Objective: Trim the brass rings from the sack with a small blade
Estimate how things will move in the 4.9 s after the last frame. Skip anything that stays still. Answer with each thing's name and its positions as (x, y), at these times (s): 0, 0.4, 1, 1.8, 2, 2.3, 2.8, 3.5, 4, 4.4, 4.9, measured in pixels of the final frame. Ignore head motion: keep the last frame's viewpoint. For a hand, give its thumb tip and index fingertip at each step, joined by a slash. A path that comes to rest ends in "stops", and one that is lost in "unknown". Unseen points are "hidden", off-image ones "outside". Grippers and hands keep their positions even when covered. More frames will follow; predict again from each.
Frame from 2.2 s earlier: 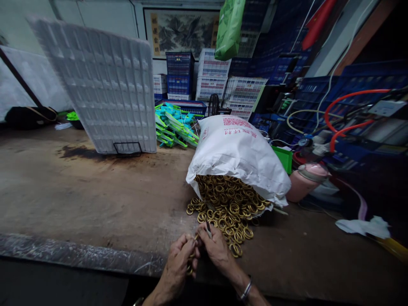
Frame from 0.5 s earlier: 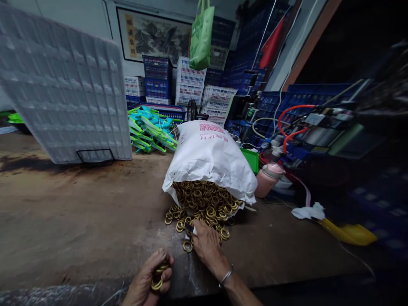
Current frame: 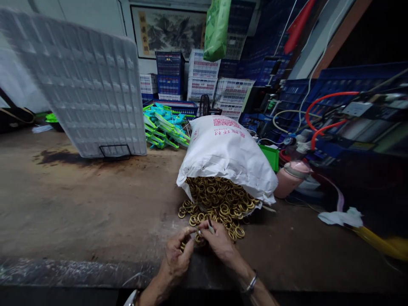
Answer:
small blade with white-wrapped handle: (210, 226) (206, 229) (202, 236) (193, 247) (194, 246) (194, 246) (196, 244) (190, 238) (189, 240) (208, 236) (214, 243)
handful of brass rings: (183, 246) (181, 249) (178, 252) (181, 270) (181, 270) (177, 259) (176, 269) hidden hidden hidden hidden
brass ring: (198, 233) (193, 244) (190, 243) (185, 244) (186, 243) (186, 244) (190, 256) hidden hidden hidden hidden
brass ring: hidden hidden hidden hidden hidden hidden hidden hidden hidden (198, 245) (201, 259)
left hand: (195, 240)/(198, 231) (193, 244)/(198, 239) (192, 242)/(191, 254) (189, 242)/(185, 252) (189, 243)/(185, 254) (190, 244)/(184, 257) (189, 264)/(185, 277) unknown
right hand: (200, 228)/(199, 231) (195, 242)/(194, 243) (192, 235)/(194, 243) (204, 257)/(192, 249) (204, 255)/(193, 246) (204, 256)/(193, 247) (204, 252)/(197, 248) (194, 242)/(191, 233) (196, 245)/(192, 231) (200, 238)/(198, 242) (201, 257)/(201, 255)

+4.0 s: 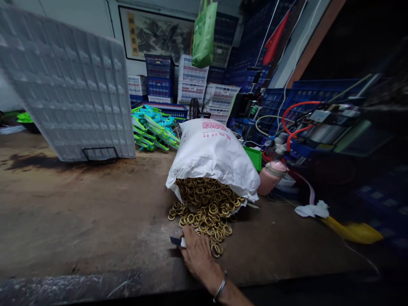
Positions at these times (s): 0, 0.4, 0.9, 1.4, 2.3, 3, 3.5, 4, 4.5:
small blade with white-wrapped handle: (178, 242) (198, 236) (203, 242) (192, 243) (189, 244) (232, 243) (215, 248) (219, 238) (215, 238)
brass ring: hidden (187, 246) (190, 259) (182, 242) (185, 237) (181, 247) (177, 268) hidden hidden
right hand: (186, 246)/(182, 233) (189, 239)/(188, 243) (190, 257)/(190, 255) (184, 239)/(188, 249) (200, 251)/(188, 245) (226, 240)/(223, 241) (225, 251)/(215, 243) (206, 239)/(208, 248) (204, 237)/(204, 249)

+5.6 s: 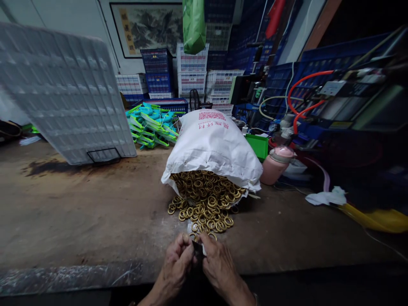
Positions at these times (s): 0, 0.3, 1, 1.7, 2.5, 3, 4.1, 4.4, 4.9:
small blade with white-wrapped handle: (200, 247) (220, 233) (213, 238) (205, 239) (197, 248) (213, 231) (199, 245) (197, 236) (198, 239)
handful of brass rings: hidden hidden (183, 259) hidden hidden (184, 272) hidden hidden (176, 269)
brass ring: (193, 243) (198, 254) hidden hidden hidden hidden hidden hidden hidden
brass ring: (212, 237) (212, 237) (204, 240) (194, 243) (190, 244) (192, 251) hidden hidden hidden
brass ring: (203, 241) (203, 241) (203, 241) (203, 241) (203, 241) (203, 241) (188, 248) (188, 243) (187, 244)
left hand: (196, 243)/(192, 249) (196, 252)/(194, 260) (188, 240)/(190, 245) (194, 244)/(196, 250) (191, 243)/(190, 249) (188, 247)/(187, 257) (187, 240)/(185, 251) (187, 246)/(189, 252) (185, 242)/(185, 252)
right hand: (209, 258)/(197, 246) (225, 240)/(215, 233) (219, 242)/(213, 235) (196, 234)/(197, 247) (205, 258)/(194, 251) (219, 240)/(209, 233) (191, 242)/(190, 244) (189, 235)/(189, 250) (187, 235)/(189, 245)

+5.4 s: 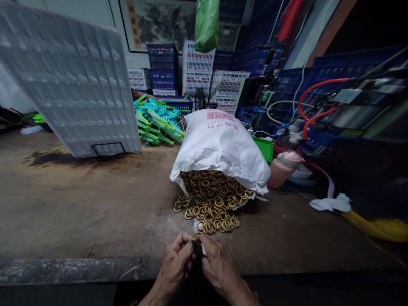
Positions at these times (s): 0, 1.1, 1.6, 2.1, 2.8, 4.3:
small blade with white-wrapped handle: (200, 247) (198, 236) (208, 240) (204, 239) (198, 248) (202, 230)
handful of brass rings: hidden (173, 255) (185, 259) (185, 270) hidden hidden
brass ring: (200, 226) (200, 226) (200, 226) (200, 226) (200, 226) (190, 238)
left hand: (194, 240)/(191, 247) (178, 235)/(182, 235) (191, 238)/(192, 239) (195, 242)/(192, 255) (194, 242)/(189, 253) (189, 236)/(188, 247)
right hand: (209, 258)/(196, 250) (203, 242)/(199, 232) (200, 235)/(201, 239) (197, 235)/(199, 243) (208, 257)/(196, 242) (192, 232)/(195, 238)

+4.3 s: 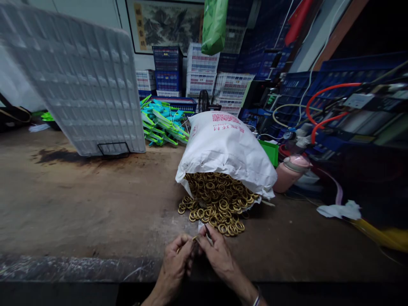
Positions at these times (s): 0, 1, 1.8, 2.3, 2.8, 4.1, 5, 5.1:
small blade with white-wrapped handle: (208, 233) (199, 248) (200, 234) (196, 216) (202, 231) (202, 229) (202, 233) (202, 240)
handful of brass rings: hidden hidden (184, 275) (174, 267) (179, 261) (181, 267) stops
brass ring: (195, 241) (192, 244) (192, 252) hidden hidden hidden hidden hidden
left hand: (194, 239)/(193, 250) (195, 243)/(191, 254) (190, 251)/(189, 262) (181, 241)/(185, 241) (183, 235)/(184, 244) (189, 245)/(193, 249) (189, 241)/(190, 251) (188, 241)/(189, 250)
right hand: (198, 235)/(200, 241) (208, 257)/(196, 248) (211, 243)/(202, 234) (204, 219)/(201, 211) (194, 231)/(195, 234) (191, 231)/(193, 236) (194, 232)/(194, 241) (195, 238)/(192, 243)

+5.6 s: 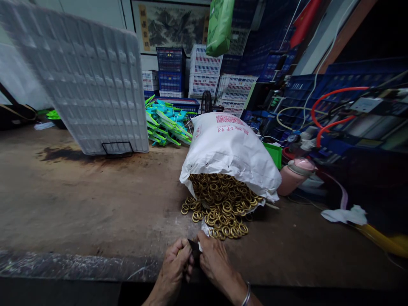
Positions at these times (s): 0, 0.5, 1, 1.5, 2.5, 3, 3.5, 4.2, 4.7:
small blade with white-wrapped handle: (196, 247) (194, 220) (199, 224) (210, 230) (197, 245) (195, 247) (194, 219) (203, 225) (209, 227)
handful of brass rings: (186, 269) (179, 268) (176, 260) (182, 261) hidden hidden (175, 272) (175, 262) (183, 255)
brass ring: hidden hidden hidden (192, 240) (190, 242) (189, 244) (184, 252) hidden hidden
brass ring: (196, 217) (196, 217) (196, 217) (196, 217) (196, 217) (196, 217) (195, 218) (193, 221) (196, 227)
left hand: (191, 243)/(189, 255) (185, 241)/(189, 252) (181, 236)/(182, 242) (188, 237)/(188, 244) (191, 239)/(189, 250) (189, 243)/(186, 254) (183, 243)/(185, 254) (184, 239)/(183, 240) (189, 230)/(188, 234)
right hand: (207, 253)/(196, 243) (204, 224)/(200, 219) (202, 227)/(199, 227) (196, 233)/(199, 241) (203, 251)/(193, 245) (204, 256)/(195, 245) (200, 225)/(197, 219) (198, 222)/(195, 225) (199, 223)/(198, 232)

